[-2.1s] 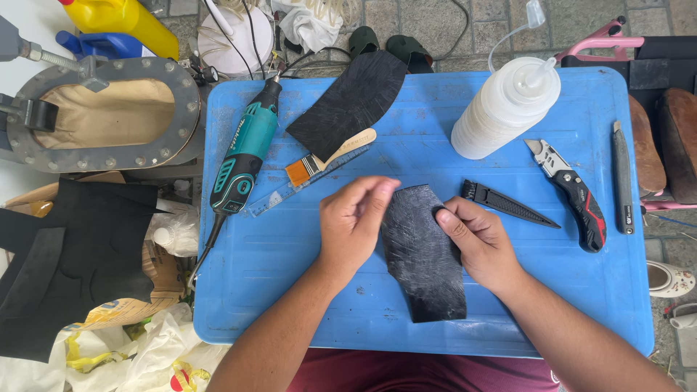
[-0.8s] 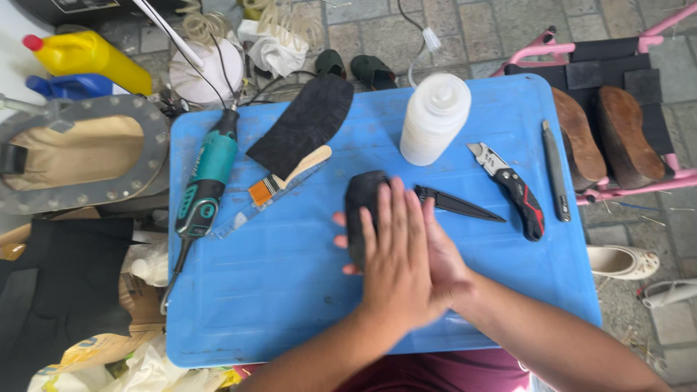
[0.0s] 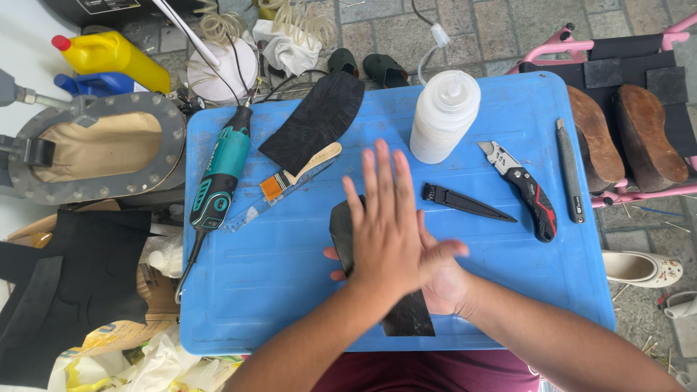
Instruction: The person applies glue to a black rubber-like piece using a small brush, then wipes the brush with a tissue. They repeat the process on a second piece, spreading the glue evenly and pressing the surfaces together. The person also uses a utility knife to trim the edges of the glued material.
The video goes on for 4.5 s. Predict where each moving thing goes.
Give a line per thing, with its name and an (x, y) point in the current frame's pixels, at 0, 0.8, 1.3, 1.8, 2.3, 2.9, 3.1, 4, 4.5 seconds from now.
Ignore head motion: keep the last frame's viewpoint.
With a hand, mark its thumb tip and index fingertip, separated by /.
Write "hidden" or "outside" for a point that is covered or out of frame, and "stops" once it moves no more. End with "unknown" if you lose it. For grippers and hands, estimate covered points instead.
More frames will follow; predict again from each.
black rubber sole piece: (383, 265) (391, 268) (387, 236) (406, 238) (392, 264) (390, 263) (394, 268) (396, 227) (354, 222)
left hand: (462, 255)/(393, 163) (450, 234)/(399, 138) (483, 311)/(440, 203) (433, 251)/(384, 170) (427, 190)/(363, 106) (478, 242)/(422, 140) (431, 191)/(369, 111) (367, 207)/(370, 200) (317, 188)/(309, 162)
right hand: (427, 208)/(355, 217) (422, 208)/(362, 224) (451, 206)/(383, 191) (436, 197)/(384, 207) (429, 206)/(363, 234) (449, 202)/(366, 212) (437, 199)/(360, 228) (424, 216)/(400, 203) (395, 256)/(386, 248)

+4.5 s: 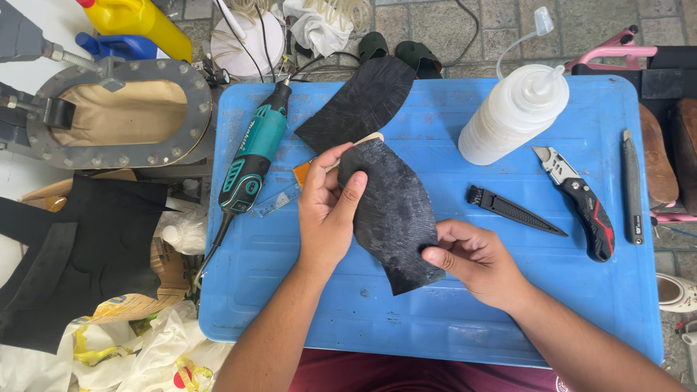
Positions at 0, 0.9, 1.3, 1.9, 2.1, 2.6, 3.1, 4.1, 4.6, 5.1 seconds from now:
black rubber sole piece: (392, 216) (421, 219) (388, 224) (413, 214) (442, 236) (432, 211) (439, 241) (433, 213) (430, 262) (648, 247)
left hand: (361, 177)/(353, 149) (463, 262)/(403, 168) (492, 281)/(426, 170) (526, 276)/(445, 167) (479, 182)/(386, 95) (538, 303)/(487, 186) (465, 150)/(418, 102) (532, 300)/(467, 202) (481, 181)/(418, 95) (391, 140)/(350, 68)
right hand: (430, 255)/(420, 246) (464, 257)/(432, 213) (471, 252)/(410, 230) (496, 221)/(427, 192) (478, 226)/(415, 219) (518, 217)/(465, 178) (478, 224)/(412, 229) (502, 218)/(439, 203) (448, 267)/(402, 232) (658, 276)/(655, 233)

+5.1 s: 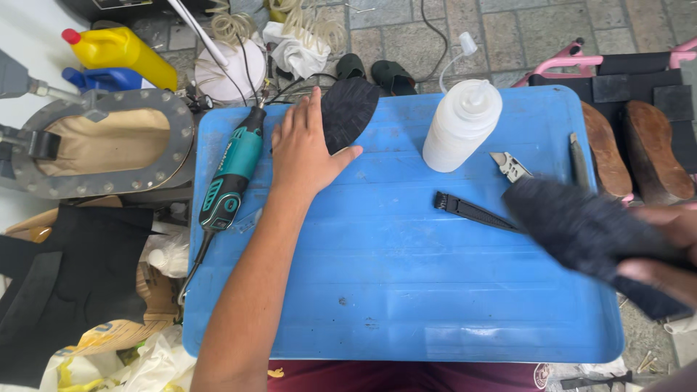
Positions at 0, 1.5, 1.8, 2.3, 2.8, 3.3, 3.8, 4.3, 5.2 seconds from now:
black rubber sole piece: (594, 240) (508, 127) stops
black rubber sole piece: (335, 120) (392, 230) (370, 231) (379, 258) (381, 260) (375, 222) (402, 231) (372, 242) (371, 267)
left hand: (357, 153)/(313, 88) (424, 279)/(352, 220) (462, 294)/(400, 211) (445, 218)/(379, 128) (407, 208)/(358, 121) (481, 293)/(432, 190) (412, 218)/(376, 116) (484, 271)/(439, 162) (435, 222)/(382, 126)
right hand: (611, 267)/(606, 226) (441, 205)/(381, 207) (419, 205)/(351, 209) (408, 216)/(357, 223) (409, 213)/(353, 236) (434, 209)/(367, 190) (435, 199)/(378, 214) (415, 214)/(365, 204) (402, 221)/(359, 230)

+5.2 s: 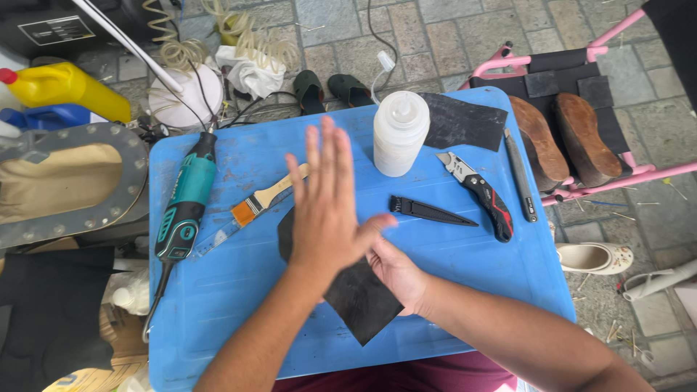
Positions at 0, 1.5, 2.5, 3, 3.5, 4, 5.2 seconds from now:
black rubber sole piece: (343, 274) (346, 265) (363, 266) (367, 222) (373, 257) (360, 231) (360, 246)
left hand: (395, 222)/(334, 135) (421, 243)/(353, 159) (369, 200)/(301, 136) (449, 309)/(383, 219) (373, 186)/(290, 124) (430, 310)/(362, 213) (438, 293)/(393, 191)
right hand: (368, 225)/(329, 239) (381, 219)/(329, 223) (381, 220)/(324, 245) (397, 196)/(337, 219) (378, 213)/(326, 239) (383, 205)/(329, 223) (416, 252)/(375, 184)

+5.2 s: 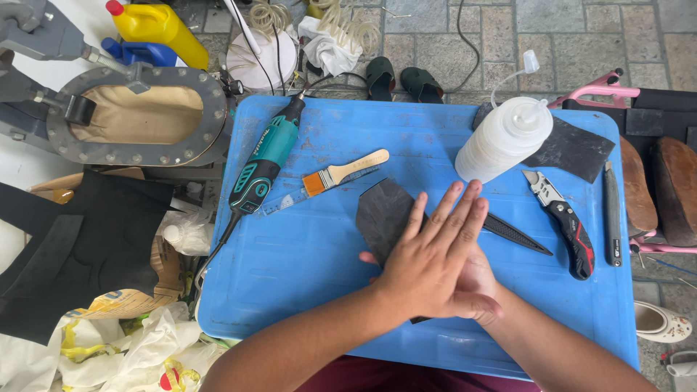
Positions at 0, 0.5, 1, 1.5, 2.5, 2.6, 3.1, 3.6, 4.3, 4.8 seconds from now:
black rubber sole piece: (405, 245) (420, 255) (427, 222) (414, 240) (394, 116) (393, 118) (405, 121) stops
small black brush with pointed handle: (507, 232) (507, 232) (507, 232) (507, 232) (507, 232) (507, 232) (507, 219) (389, 253) (334, 284) (358, 281)
crumpled white tissue with yellow stain: hidden hidden hidden hidden hidden hidden hidden hidden (215, 267) (155, 340)
left hand: (499, 313)/(476, 200) (440, 246)/(394, 152) (469, 355)/(481, 299) (407, 280)/(396, 250) (374, 109)/(376, 90) (376, 113)/(373, 91) (404, 237)/(409, 209) (302, 335)/(300, 332) (246, 270)/(232, 271) (206, 326)/(209, 325)
right hand: (496, 267)/(460, 188) (446, 214)/(391, 231) (478, 198)/(414, 193) (427, 233)/(410, 214) (411, 261)/(401, 261) (410, 270)/(406, 277) (503, 231)/(514, 209) (381, 269)/(389, 254) (317, 287)/(309, 278) (352, 287)/(342, 285)

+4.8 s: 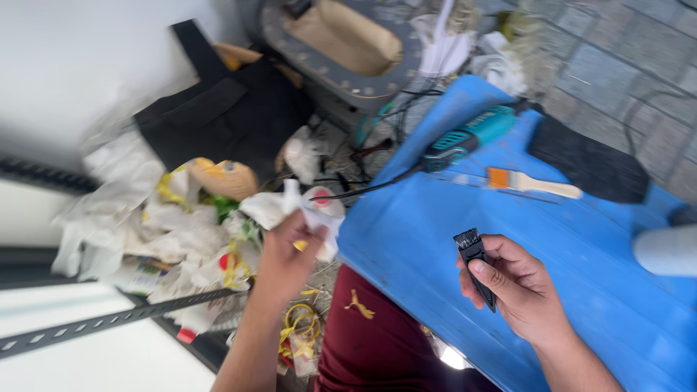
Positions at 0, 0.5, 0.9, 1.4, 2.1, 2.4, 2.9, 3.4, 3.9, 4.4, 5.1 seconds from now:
small black brush with pointed handle: (478, 268) (589, 285) (588, 293) (565, 295) (574, 286) (574, 302) (597, 297) (576, 268) (584, 272) stops
crumpled white tissue with yellow stain: (296, 216) (587, 243) (608, 253) (559, 243) (606, 250) (591, 258) (578, 247) stops
black and red utility knife: outside outside outside outside outside outside outside outside (665, 310) (660, 311) (658, 309)
left hand: (323, 230)/(323, 230) (590, 284)/(589, 267) (606, 283)/(597, 267) (560, 272)/(555, 266) (579, 279)/(604, 257) (591, 287)/(594, 279) (608, 312)/(566, 280) (571, 284)/(571, 263) (582, 286)/(590, 261) (585, 285)/(593, 261) (580, 285)/(588, 263)
right hand: (482, 268)/(468, 262) (590, 296)/(577, 285) (582, 292)/(586, 272) (561, 293)/(553, 273) (593, 286)/(593, 272) (601, 300)/(595, 287) outside (666, 322)/(692, 312) (606, 301)/(639, 292) (607, 301)/(630, 275) (602, 295)/(625, 270)

